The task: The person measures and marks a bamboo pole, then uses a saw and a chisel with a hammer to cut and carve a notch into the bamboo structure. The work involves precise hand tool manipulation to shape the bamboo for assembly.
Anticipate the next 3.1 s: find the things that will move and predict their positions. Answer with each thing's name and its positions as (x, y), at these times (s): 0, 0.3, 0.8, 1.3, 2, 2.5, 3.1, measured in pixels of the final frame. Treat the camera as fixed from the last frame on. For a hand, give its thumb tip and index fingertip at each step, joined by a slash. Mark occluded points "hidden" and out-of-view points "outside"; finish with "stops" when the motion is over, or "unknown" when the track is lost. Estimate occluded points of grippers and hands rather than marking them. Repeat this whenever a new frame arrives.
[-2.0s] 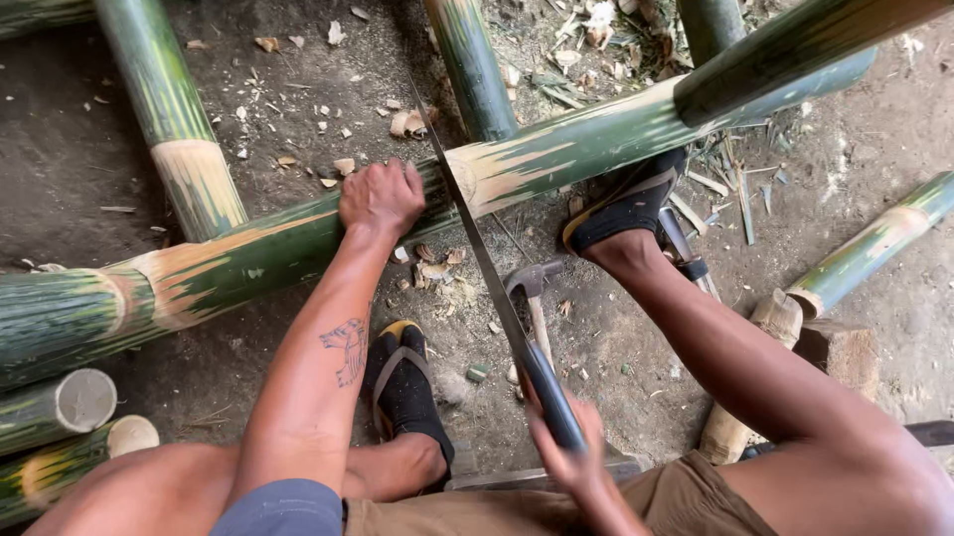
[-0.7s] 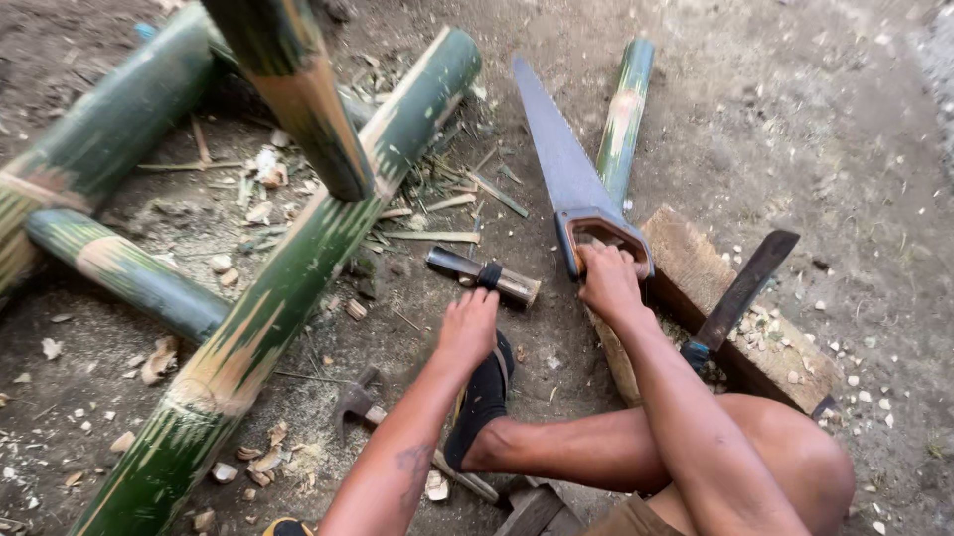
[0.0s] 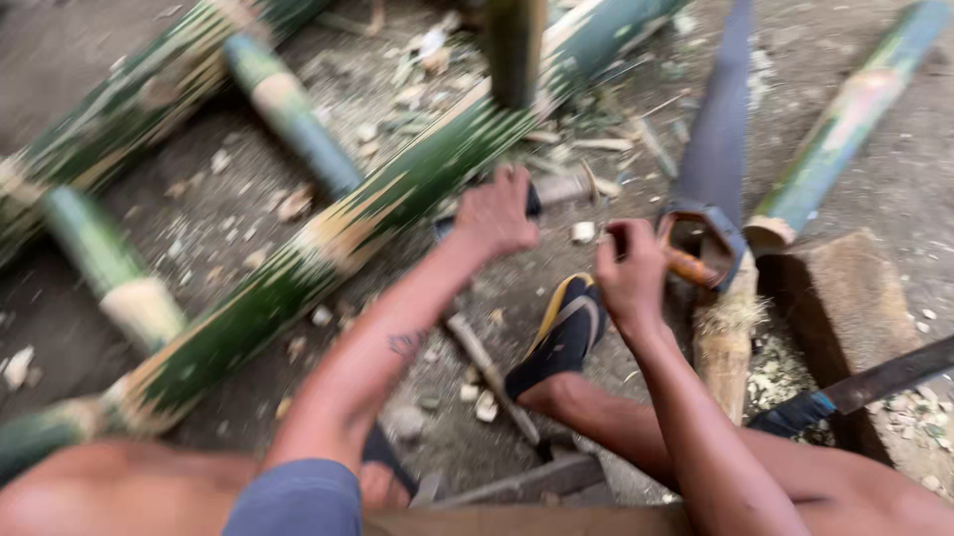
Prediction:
wooden-handled chisel: (529, 199) (346, 215) (249, 178) (279, 193) (293, 212) (262, 201) (365, 219)
claw hammer: (477, 357) (473, 343) (428, 295) (398, 150) (410, 198) (398, 287) (393, 271)
left hand: (527, 226)/(515, 174) (369, 240)/(330, 198) (280, 202)/(249, 172) (301, 212)/(276, 202) (314, 235)/(294, 232) (296, 216)/(281, 200) (397, 198)/(374, 195)
right hand: (603, 238)/(608, 227) (461, 344)/(477, 321) (434, 300)/(449, 287) (400, 160)/(419, 146) (412, 205)/(436, 190) (412, 287)/(428, 298) (431, 295)/(444, 299)

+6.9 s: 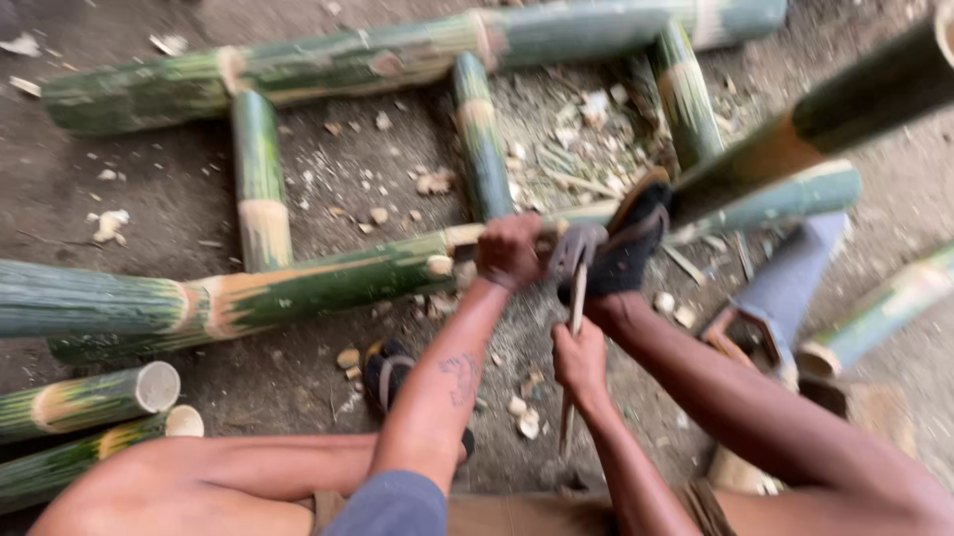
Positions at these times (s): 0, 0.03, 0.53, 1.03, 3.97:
wooden-handled chisel: (514, 244) (520, 246) (459, 171) (549, 223) (525, 225)
claw hammer: (575, 305) (579, 309) (570, 314) (616, 323) (661, 238)
left hand: (554, 234)/(539, 233) (557, 235)/(539, 234) (475, 175)/(463, 148) (577, 206)/(569, 204) (544, 212)/(528, 221)
right hand: (580, 323)/(584, 334) (558, 330)/(561, 340) (544, 329)/(552, 344) (585, 335)/(595, 350) (618, 284)/(619, 297)

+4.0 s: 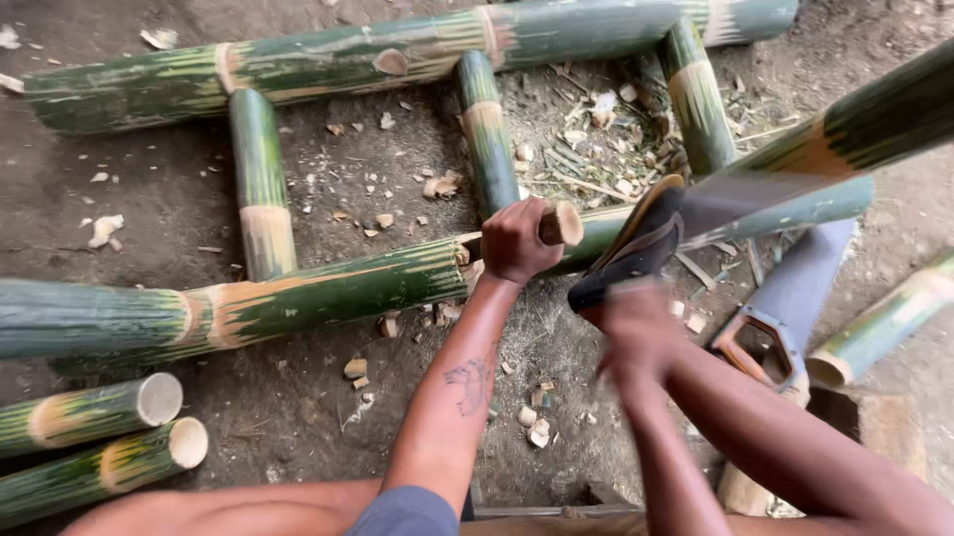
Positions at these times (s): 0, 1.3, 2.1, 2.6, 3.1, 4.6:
wooden-handled chisel: (537, 229) (542, 259) (559, 248) (552, 247) (556, 245) (547, 246)
claw hammer: (678, 246) (617, 338) (622, 339) (639, 337) (856, 414) (826, 426)
left hand: (556, 216)/(539, 225) (579, 249)/(571, 242) (591, 222)/(576, 215) (588, 232)/(571, 226) (583, 223)/(566, 226) (570, 221)/(555, 231)
right hand: (634, 291)/(634, 304) (589, 345)/(595, 367) (596, 349)/(603, 370) (607, 341)/(613, 366) (618, 245)/(611, 242) (630, 248)/(624, 244)

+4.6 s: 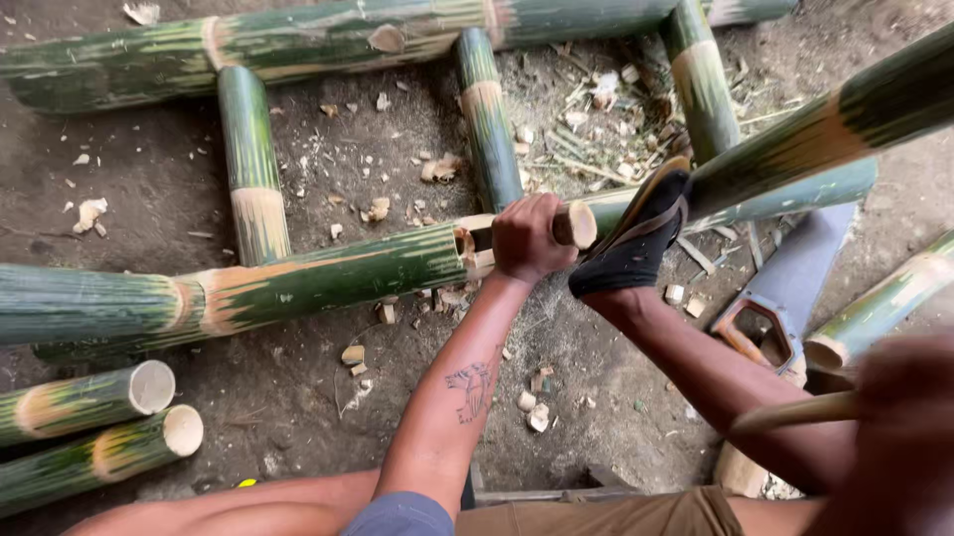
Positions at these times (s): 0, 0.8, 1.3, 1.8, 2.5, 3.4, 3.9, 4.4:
wooden-handled chisel: (549, 229) (515, 239) (530, 237) (525, 243) (509, 232) (452, 174) (464, 192) (493, 208)
claw hammer: (827, 408) (576, 283) (657, 318) (607, 325) (607, 322) (597, 325) (606, 295) (767, 177)
left hand: (572, 204)/(557, 214) (551, 210)/(538, 215) (540, 223)/(535, 218) (540, 216)/(530, 208) (526, 200)/(513, 187) (472, 165)/(469, 164) (484, 188)/(477, 179) (518, 195)/(506, 193)
right hand: (633, 232)/(627, 227) (578, 311)/(579, 319) (619, 332)/(628, 353) (573, 339)/(585, 360) (571, 340)/(581, 358) (567, 345)/(578, 365) (577, 325)/(578, 340) (696, 240)/(690, 269)

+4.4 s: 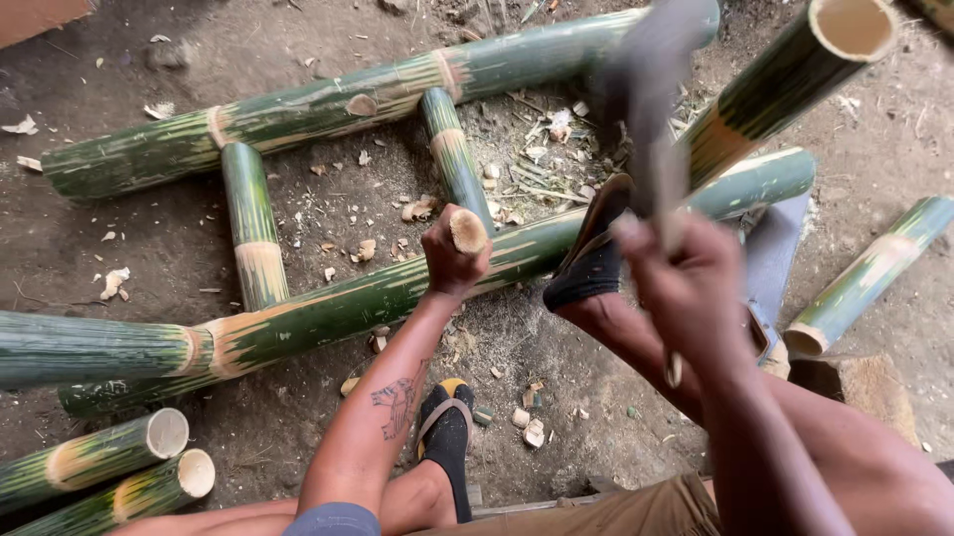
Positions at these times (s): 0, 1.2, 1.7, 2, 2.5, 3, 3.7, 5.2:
wooden-handled chisel: (465, 238) (481, 240) (440, 196) (437, 234) (446, 216) (453, 217) (483, 242) (481, 260)
claw hammer: (663, 179) (688, 167) (558, 341) (543, 332) (553, 340) (551, 341) (593, 270) (556, 337)
left hand: (486, 225)/(475, 225) (500, 229)/(486, 227) (458, 193)/(443, 188) (436, 202)/(419, 189) (466, 211)/(462, 205) (471, 214)/(466, 206) (505, 243)/(500, 226) (494, 239)/(488, 230)
right hand: (618, 238)/(621, 263) (594, 249)/(594, 261) (547, 368)/(552, 378) (529, 360)/(537, 372) (532, 363)/(543, 377) (532, 367)/(543, 382) (560, 308)/(565, 324) (546, 368)/(554, 379)

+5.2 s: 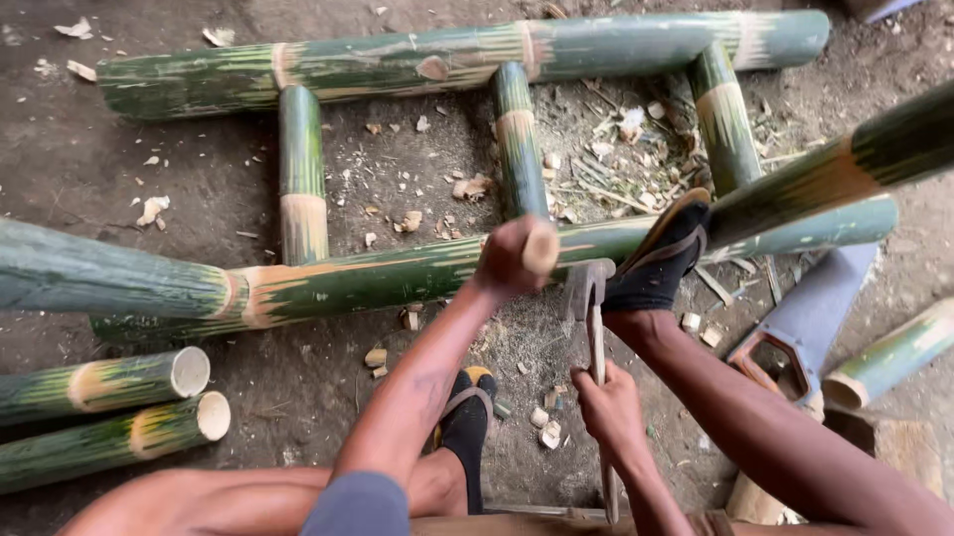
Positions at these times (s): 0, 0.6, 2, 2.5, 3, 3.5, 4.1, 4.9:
wooden-handled chisel: (534, 253) (418, 178) (554, 206) (551, 216) (540, 206) (538, 215) (535, 250) (526, 184)
claw hammer: (595, 345) (591, 353) (674, 306) (769, 205) (796, 165) (862, 182) (611, 309) (643, 330)
left hand: (552, 234)/(547, 224) (434, 159)/(421, 157) (573, 234)/(567, 200) (566, 239)/(562, 208) (558, 234)/(557, 199) (555, 241)/(556, 206) (545, 272)/(548, 242) (556, 193)/(548, 172)
right hand: (579, 374)/(586, 388) (569, 376)/(576, 390) (633, 327)/(637, 344) (681, 245)/(680, 274) (687, 228)/(677, 255) (667, 233)/(657, 264) (585, 332)/(592, 346) (607, 349)/(619, 369)

